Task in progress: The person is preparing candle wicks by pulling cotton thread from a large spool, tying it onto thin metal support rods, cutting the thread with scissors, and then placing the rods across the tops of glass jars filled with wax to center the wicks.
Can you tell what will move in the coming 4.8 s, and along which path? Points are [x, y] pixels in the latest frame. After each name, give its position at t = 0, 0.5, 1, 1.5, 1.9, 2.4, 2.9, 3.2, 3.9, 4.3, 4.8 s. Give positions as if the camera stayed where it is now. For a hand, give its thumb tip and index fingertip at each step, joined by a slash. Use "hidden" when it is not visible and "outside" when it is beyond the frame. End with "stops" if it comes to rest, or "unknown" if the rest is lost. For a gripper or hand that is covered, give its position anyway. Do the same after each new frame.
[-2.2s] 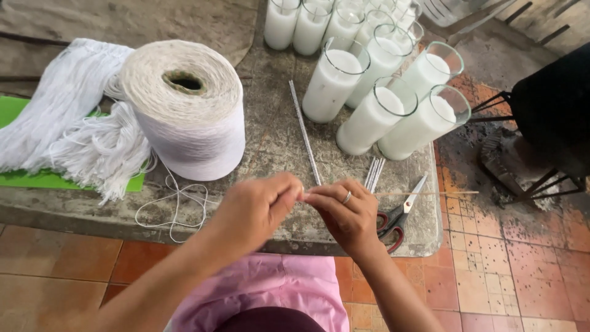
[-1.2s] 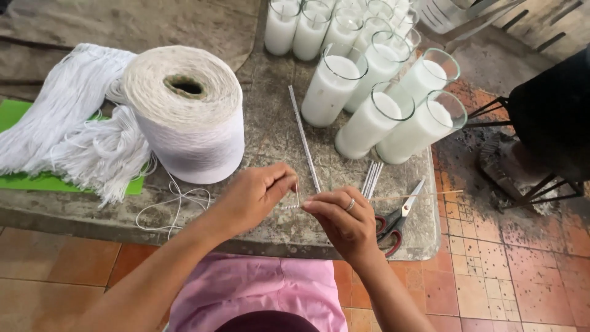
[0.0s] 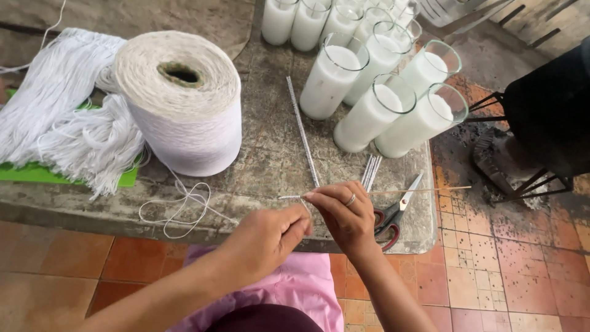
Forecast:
thin brown wick rod: [374, 192] [373, 192] [377, 188] [374, 185] [366, 187] [368, 187] [364, 190] [363, 189] [365, 192] [362, 193] [353, 191]
strand of white cotton thread: [189, 207] [190, 207] [193, 206] [193, 202] [190, 202] [193, 201] [192, 204] [194, 198] [195, 207] [182, 199] [176, 200]
left hand: [307, 228]/[306, 237] [311, 232]/[311, 245] [308, 223]/[310, 235] [305, 219]/[301, 228] [295, 191]/[299, 204] [301, 192]/[305, 204] [302, 194]/[302, 204] [298, 190]/[299, 206] [294, 195]/[296, 203] [282, 176]/[284, 185] [284, 166]/[288, 183]
right hand: [312, 194]/[308, 197] [320, 200]/[309, 194] [322, 188]/[318, 194] [319, 187]/[314, 192] [313, 191]/[311, 195] [319, 189]/[314, 194] [313, 192]/[310, 196] [309, 193]/[304, 198] [310, 191]/[307, 193] [300, 198]/[299, 200] [298, 196]/[298, 198]

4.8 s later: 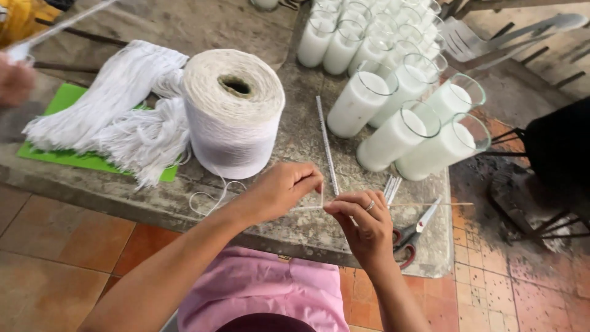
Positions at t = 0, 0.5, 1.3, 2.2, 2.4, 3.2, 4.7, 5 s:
thin brown wick rod: [381, 206] [389, 215] [394, 204] [390, 209] [394, 208] [387, 214] [383, 214] [391, 206]
strand of white cotton thread: [218, 197] [226, 195] [236, 202] [229, 189] [239, 205] [232, 191] [232, 199] [239, 205]
left hand: [317, 177]/[319, 193] [328, 180]/[333, 197] [331, 226]/[339, 232] [333, 177]/[332, 194] [340, 214]/[342, 227] [339, 180]/[344, 194] [341, 198]/[346, 200] [335, 219]/[340, 233]
right hand: [328, 206]/[328, 207] [339, 213]/[337, 215] [347, 195]/[344, 198] [346, 205]/[342, 207] [348, 202]/[346, 205] [353, 210]/[350, 215] [348, 210]/[344, 214] [356, 201]/[355, 203]

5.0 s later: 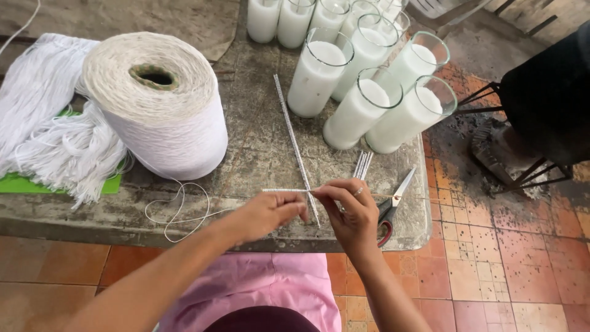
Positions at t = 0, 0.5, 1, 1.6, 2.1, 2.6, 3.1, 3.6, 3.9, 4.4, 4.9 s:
thin brown wick rod: [355, 190] [346, 191] [345, 190] [341, 207] [314, 155] [293, 115] [315, 117] [326, 116] [325, 116] [329, 117] [332, 119]
strand of white cotton thread: [188, 212] [172, 200] [174, 201] [178, 201] [187, 206] [197, 211] [200, 207] [200, 207] [199, 209] [199, 209] [203, 205]
left hand: [299, 211]/[306, 225] [290, 179]/[293, 191] [298, 165]/[292, 186] [298, 250]/[308, 247] [302, 207]/[302, 204] [318, 195]/[321, 187] [322, 188]/[325, 185] [324, 189]/[322, 185] [319, 194]/[317, 189] [320, 195]/[319, 190] [325, 192]/[325, 186]
right hand: [318, 189]/[316, 192] [312, 188]/[307, 189] [314, 189]/[308, 192] [308, 234]/[295, 237] [319, 198]/[316, 198] [313, 203]/[325, 192] [318, 199]/[311, 200] [310, 203]/[312, 206] [305, 210]/[315, 202] [310, 211]/[312, 206] [315, 213]/[316, 207]

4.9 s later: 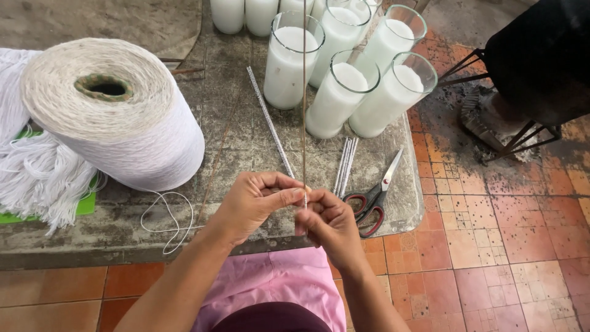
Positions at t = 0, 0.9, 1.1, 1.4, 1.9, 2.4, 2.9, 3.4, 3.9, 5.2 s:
thin brown wick rod: [305, 113] [283, 121] [292, 123] [285, 123] [281, 126] [275, 121] [283, 123] [280, 126] [271, 127] [265, 130]
strand of white cotton thread: [176, 222] [179, 218] [180, 216] [179, 216] [180, 216] [182, 215] [180, 213] [180, 210] [182, 210] [183, 205]
left hand: [305, 191]/[306, 185] [303, 208]/[294, 208] [300, 203]/[318, 193] [303, 201]/[313, 195] [302, 209]/[315, 197] [305, 200]/[314, 186] [299, 201]/[308, 182] [295, 204]/[311, 178] [292, 205]/[298, 185] [297, 200]/[307, 196]
right hand: [298, 213]/[300, 206] [307, 215]/[301, 237] [311, 212]/[306, 234] [309, 210]/[304, 234] [308, 214]/[303, 236] [308, 208]/[298, 226] [310, 210]/[300, 232] [309, 215]/[307, 236] [309, 218]/[307, 239] [303, 217]/[298, 235]

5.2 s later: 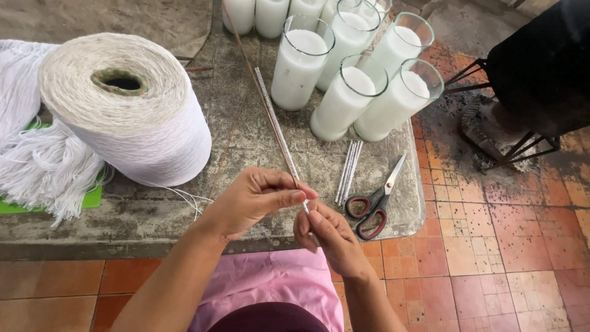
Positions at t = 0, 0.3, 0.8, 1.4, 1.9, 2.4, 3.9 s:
thin brown wick rod: [275, 129] [273, 126] [267, 123] [282, 128] [291, 128] [294, 131] [277, 143]
left hand: [304, 199]/[314, 195] [306, 195]/[314, 192] [304, 192]/[313, 188] [301, 197]/[315, 193] [303, 196]/[313, 190] [301, 196]/[314, 192] [297, 198]/[298, 203]
right hand: [310, 217]/[304, 234] [308, 208]/[309, 227] [306, 204]/[308, 228] [311, 206]/[310, 219] [310, 204]/[301, 217] [310, 201]/[298, 219] [307, 213]/[304, 236]

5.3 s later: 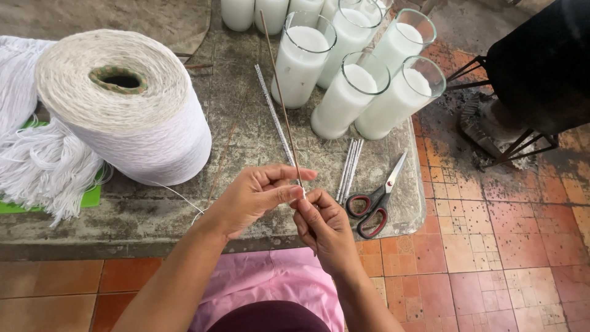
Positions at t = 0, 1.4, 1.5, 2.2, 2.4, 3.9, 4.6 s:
thin brown wick rod: [291, 138] [286, 141] [287, 141] [290, 142] [278, 142] [287, 146] [286, 143]
strand of white cotton thread: [197, 208] [197, 200] [198, 201] [196, 196] stops
left hand: [303, 191]/[316, 177] [300, 195]/[280, 194] [296, 195]/[292, 180] [299, 199]/[315, 166] [299, 201]/[305, 199] [295, 195]/[314, 170] [299, 177]/[295, 179]
right hand: [303, 202]/[299, 212] [307, 209]/[304, 229] [309, 211]/[305, 231] [310, 211]/[310, 233] [309, 213]/[307, 234] [311, 214]/[310, 236] [289, 226]/[288, 212]

